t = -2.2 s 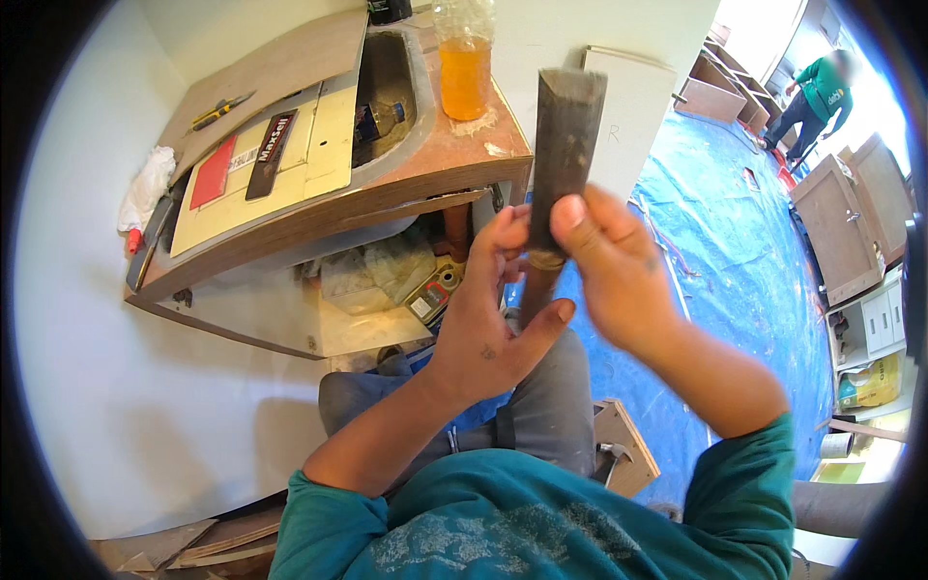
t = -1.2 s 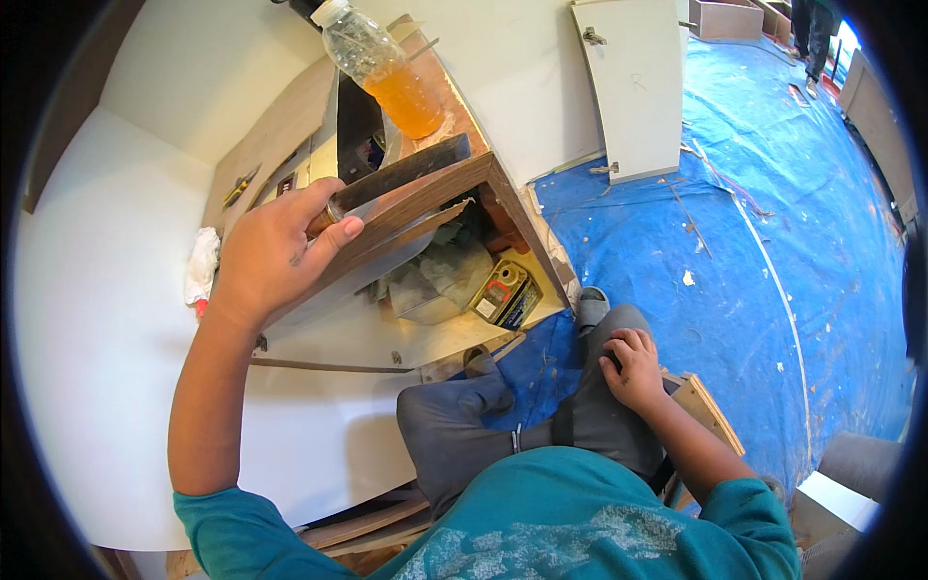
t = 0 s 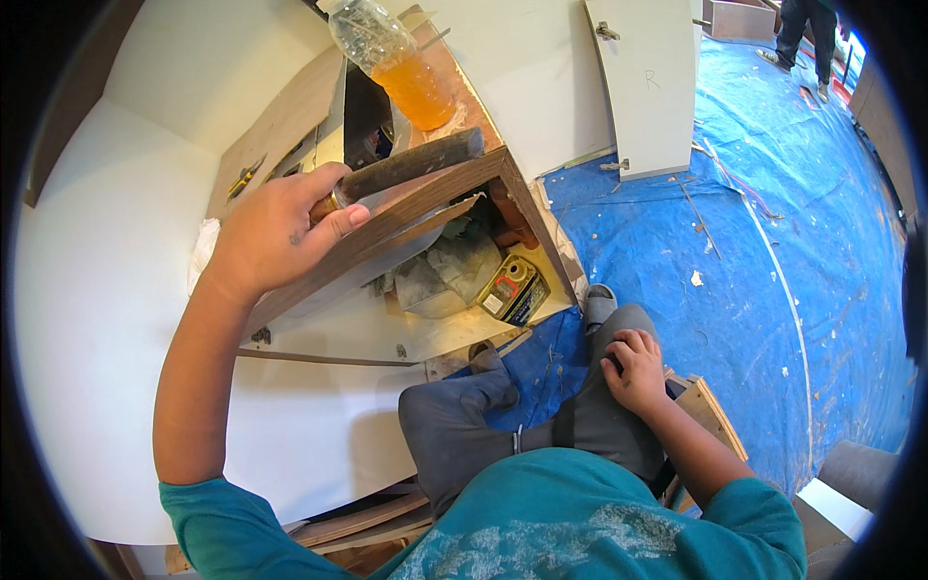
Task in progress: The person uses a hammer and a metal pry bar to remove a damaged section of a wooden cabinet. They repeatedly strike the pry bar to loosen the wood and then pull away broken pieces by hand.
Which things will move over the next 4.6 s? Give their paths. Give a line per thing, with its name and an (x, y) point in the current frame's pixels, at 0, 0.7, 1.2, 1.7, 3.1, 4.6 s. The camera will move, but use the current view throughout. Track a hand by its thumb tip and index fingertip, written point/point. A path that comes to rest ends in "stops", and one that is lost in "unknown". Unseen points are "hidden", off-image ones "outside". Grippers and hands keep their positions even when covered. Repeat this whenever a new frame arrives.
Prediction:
wooden-handled metal blade (pry bar): (360, 184) (359, 167) (358, 166) (365, 158) (390, 209) (576, 254)
left hand: (361, 215)/(336, 194) (357, 193)/(333, 171) (360, 197)/(337, 177) (342, 186)/(337, 151) (403, 267)/(366, 218) (467, 204)/(481, 181)

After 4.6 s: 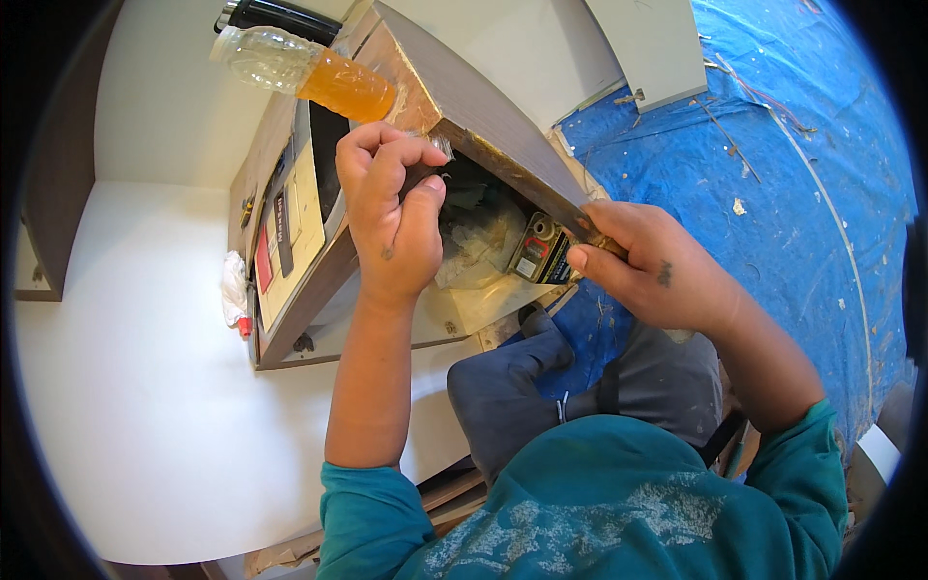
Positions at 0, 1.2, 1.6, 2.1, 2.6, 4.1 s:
wooden-handled metal blade (pry bar): (568, 215) (568, 207) (567, 208) (578, 190) (578, 186) (490, 136)
left hand: (430, 189)/(436, 161) (432, 189)/(438, 161) (434, 188)/(441, 157) (442, 186)/(444, 156) (438, 184)/(444, 155) (578, 211)/(575, 144)
right hand: (577, 259)/(600, 249) (576, 242)/(596, 229) (574, 247)/(599, 235) (580, 228)/(622, 233) (581, 225)/(620, 230) (583, 223)/(588, 225)

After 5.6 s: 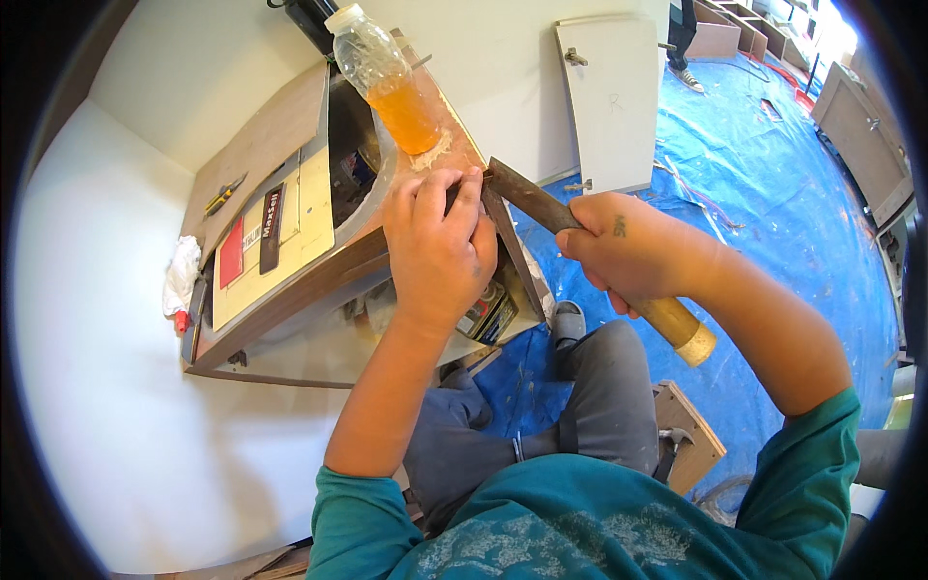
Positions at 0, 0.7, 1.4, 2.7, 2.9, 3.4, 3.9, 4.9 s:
wooden-handled metal blade (pry bar): (573, 232) (584, 250) (564, 347) (527, 171) (521, 168) (518, 158) (531, 159) (520, 163)
left hand: (473, 207)/(477, 172) (486, 210)/(479, 173) (459, 199)/(447, 182) (484, 198)/(456, 178) (485, 202)/(452, 179) (489, 204)/(459, 183) stops
right hand: (568, 242)/(587, 259) (581, 266)/(599, 285) (558, 345)/(556, 354) (478, 172)/(499, 183) (468, 170)/(493, 180) (490, 172)/(501, 171) (503, 174)/(508, 175) (483, 176)/(501, 186)

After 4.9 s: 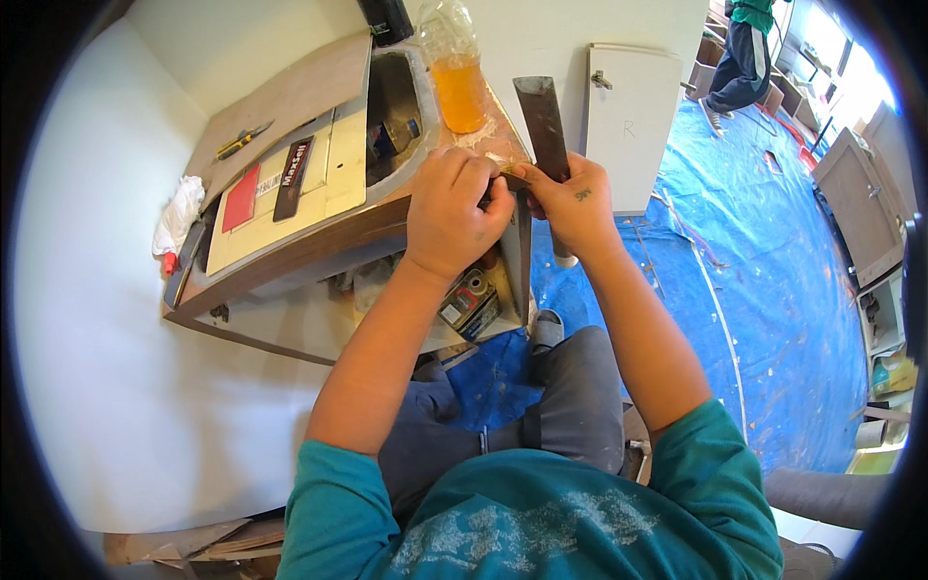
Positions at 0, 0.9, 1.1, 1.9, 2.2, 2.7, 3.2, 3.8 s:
wooden-handled metal blade (pry bar): (551, 162) (555, 174) (555, 178) (634, 143) (680, 181) (553, 312) (541, 326) (542, 328)
small strip of wood veneer: (506, 167) (520, 178) (521, 177) (591, 128) (652, 169) hidden hidden hidden
left hand: (503, 187)/(499, 174) (504, 182)/(509, 176) (506, 183)/(508, 176) (505, 195)/(509, 179) (505, 182)/(509, 170) (491, 180)/(498, 164) (488, 175)/(496, 160) (497, 176)/(502, 161)
right hand: (517, 168)/(529, 181) (519, 178)/(521, 186) (523, 176)/(526, 183) (598, 114)/(597, 136) (657, 151)/(660, 174) (536, 302)/(538, 303) (525, 316)/(528, 320) (530, 317)/(531, 320)

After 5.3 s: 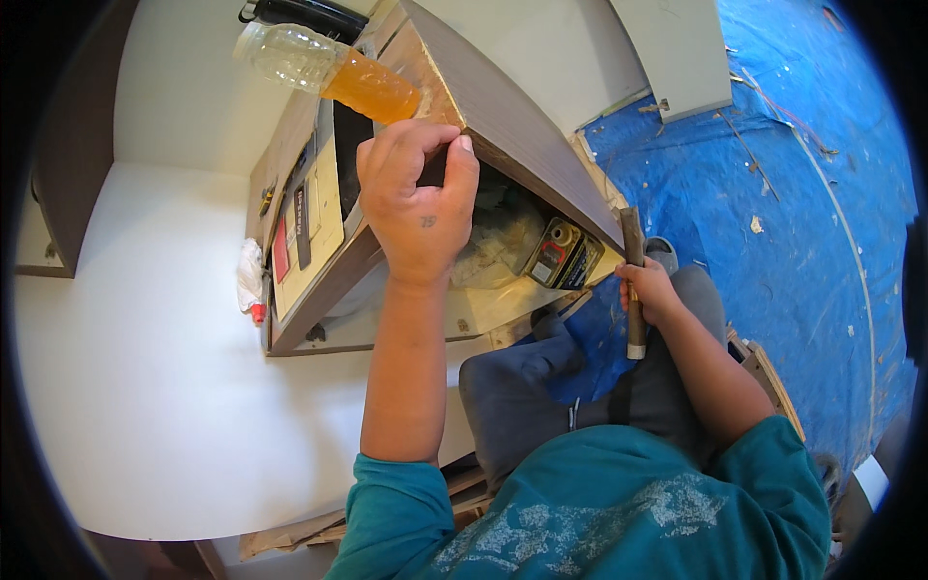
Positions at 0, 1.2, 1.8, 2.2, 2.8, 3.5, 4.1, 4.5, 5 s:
wooden-handled metal blade (pry bar): (635, 278) (660, 301) (540, 341) (564, 343) (332, 262) (295, 154) (284, 169) (274, 183) (274, 183)
claw hammer: (742, 431) (742, 431) (742, 431) (757, 430) (767, 412) (760, 437) (705, 378) (654, 375) (663, 373)
left hand: (459, 143)/(456, 136) (479, 287)/(481, 289) (568, 400)/(562, 384) (571, 398)/(562, 388) (350, 321)/(342, 305) (297, 174)/(288, 178) (280, 184)/(266, 188) (441, 169)/(421, 133) (468, 152)/(445, 118)
right hand: (617, 269)/(622, 268) (656, 272)/(639, 284) (539, 390)/(546, 369) (759, 423)/(771, 422) (752, 432)/(760, 439) (754, 438)/(755, 442) (697, 375)/(699, 376) (646, 383)/(650, 384) (655, 386)/(657, 389)

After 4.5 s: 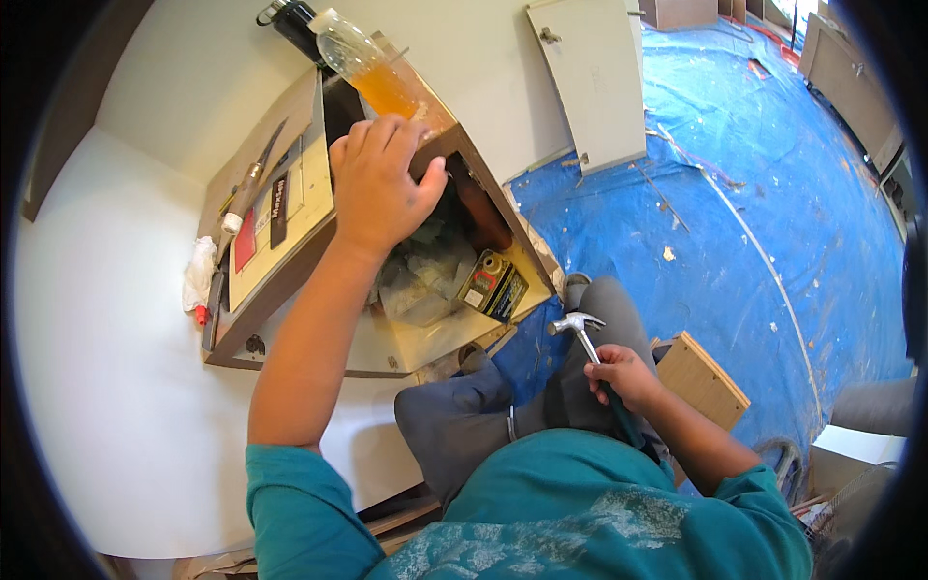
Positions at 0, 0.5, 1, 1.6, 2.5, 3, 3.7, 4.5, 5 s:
claw hammer: (593, 358) (602, 349) (602, 344) (612, 261) (474, 188) (492, 167) (497, 174) (539, 228) (534, 273)
left hand: (427, 159)/(422, 127) (444, 154)/(433, 125) (447, 147)/(431, 126) (417, 135)/(402, 111) (425, 153)/(422, 117) (427, 155)/(423, 119) (427, 153)/(424, 119) (425, 152)/(432, 119) (433, 147)/(443, 121)
right hand: (586, 369)/(590, 370) (595, 371)/(597, 373) (597, 365)/(599, 370) (591, 291)/(587, 299) (482, 221)/(505, 227) (499, 197)/(510, 216) (506, 202)/(506, 215) (524, 260)/(523, 280) (517, 302)/(522, 319)

